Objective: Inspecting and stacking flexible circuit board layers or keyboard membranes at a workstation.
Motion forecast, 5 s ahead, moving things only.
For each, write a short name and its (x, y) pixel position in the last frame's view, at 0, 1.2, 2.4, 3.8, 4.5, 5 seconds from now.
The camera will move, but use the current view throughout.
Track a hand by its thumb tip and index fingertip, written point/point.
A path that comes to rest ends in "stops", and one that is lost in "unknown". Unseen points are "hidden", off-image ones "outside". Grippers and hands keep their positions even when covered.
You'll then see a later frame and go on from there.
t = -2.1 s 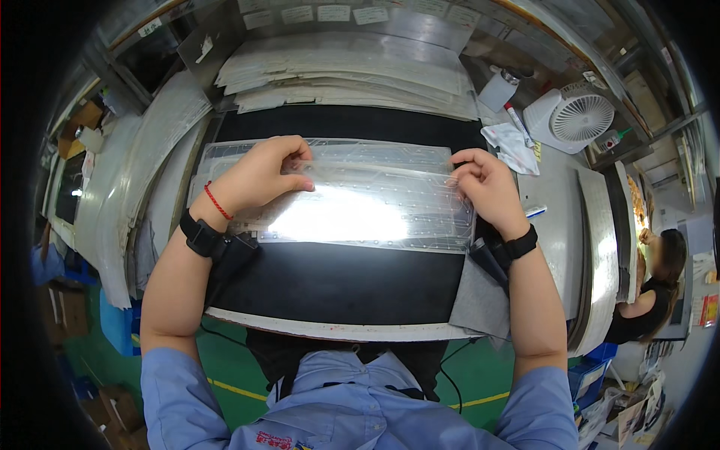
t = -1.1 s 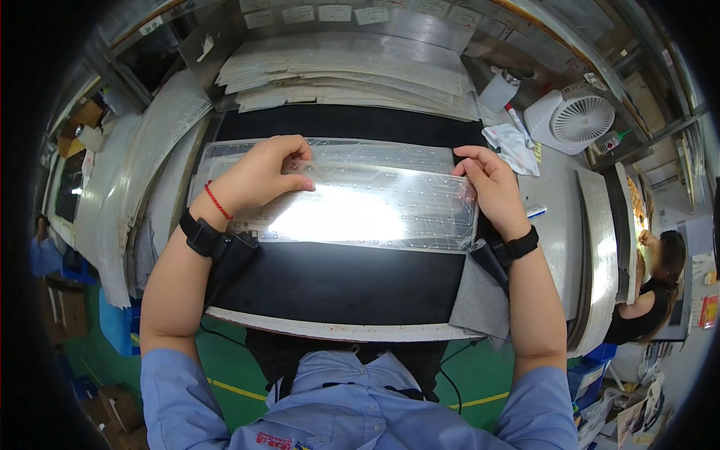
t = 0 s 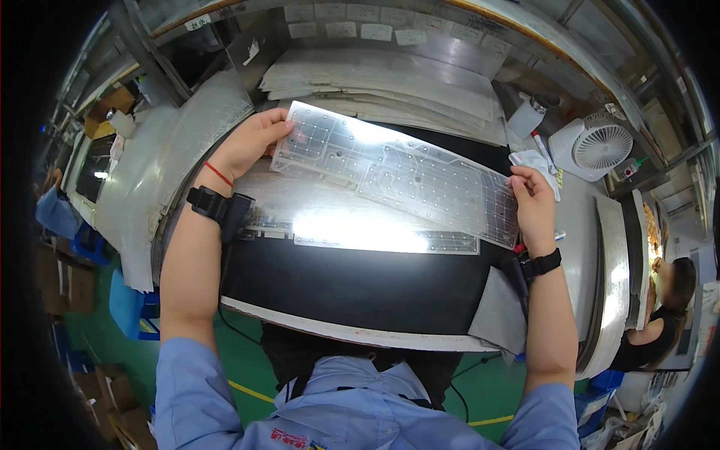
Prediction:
clear keyboard membrane sheet: (396, 172) (389, 66) stops
clear keyboard membrane sheet: (354, 219) (354, 219) (368, 184) (396, 124) stops
left hand: (293, 119)/(302, 125) (247, 88)/(257, 78) (258, 90)/(281, 98) (296, 115)/(295, 102) stops
right hand: (514, 179)/(511, 169) (476, 220)/(485, 173) (518, 175)/(514, 169) (539, 172)/(538, 166) stops

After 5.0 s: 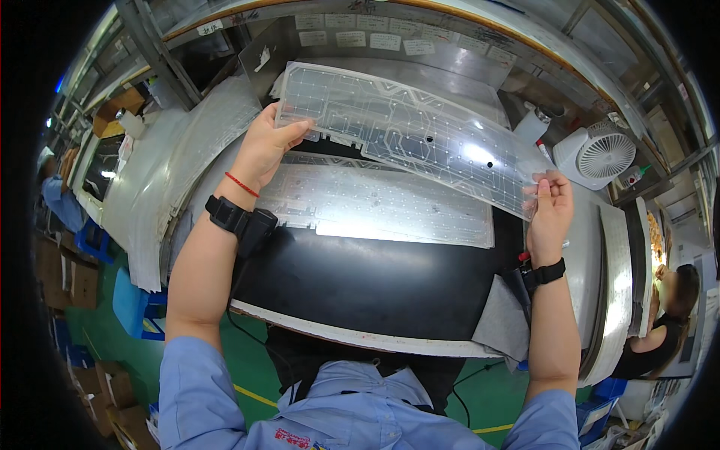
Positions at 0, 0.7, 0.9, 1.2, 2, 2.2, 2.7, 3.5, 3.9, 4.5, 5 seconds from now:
clear keyboard membrane sheet: (406, 132) (405, 131) (407, 131) (408, 132) (406, 136) (405, 138) (411, 135) (386, 100) (378, 83) (405, 129) (395, 87)
clear keyboard membrane sheet: (371, 202) (371, 202) (371, 202) (371, 202) (371, 202) (371, 202) (371, 202) (371, 202) (375, 199) (386, 194) (386, 195)
left hand: (307, 121)/(303, 108) (305, 119)/(300, 107) (304, 120)/(301, 106) (302, 116)/(301, 108) (265, 100)/(283, 105) (267, 100)/(282, 106) (293, 111)/(304, 116) (274, 107)/(280, 103) (263, 103)/(271, 97) (279, 115)/(290, 110) (268, 95)/(279, 95)
right hand: (544, 181)/(544, 174) (544, 180)/(544, 172) (544, 181)/(544, 172) (544, 180)/(544, 172) (540, 181)/(540, 171) (539, 181)/(538, 172) (542, 181)/(541, 170) (476, 234)/(487, 183) (480, 228)/(492, 177) (527, 182)/(523, 167) (507, 191)/(503, 179)

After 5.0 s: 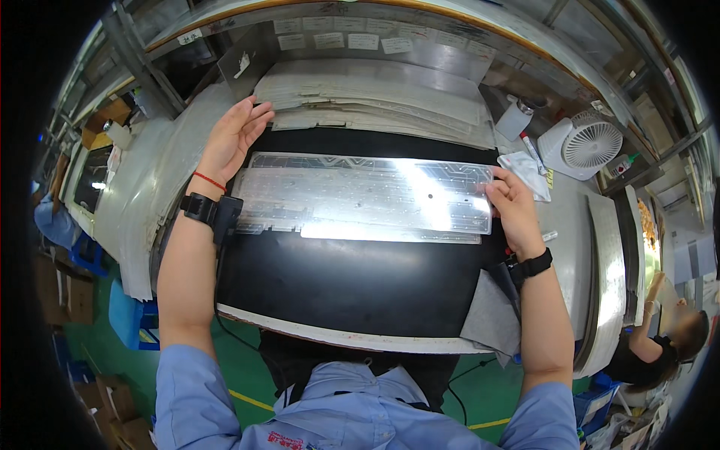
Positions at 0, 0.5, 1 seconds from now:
clear keyboard membrane sheet: (367, 195) (381, 150) (377, 147)
left hand: (247, 101)/(258, 100) (261, 108)/(278, 119) (264, 115)/(272, 125)
right hand: (490, 184)/(486, 173) (514, 176)/(510, 169) (513, 175)/(511, 163)

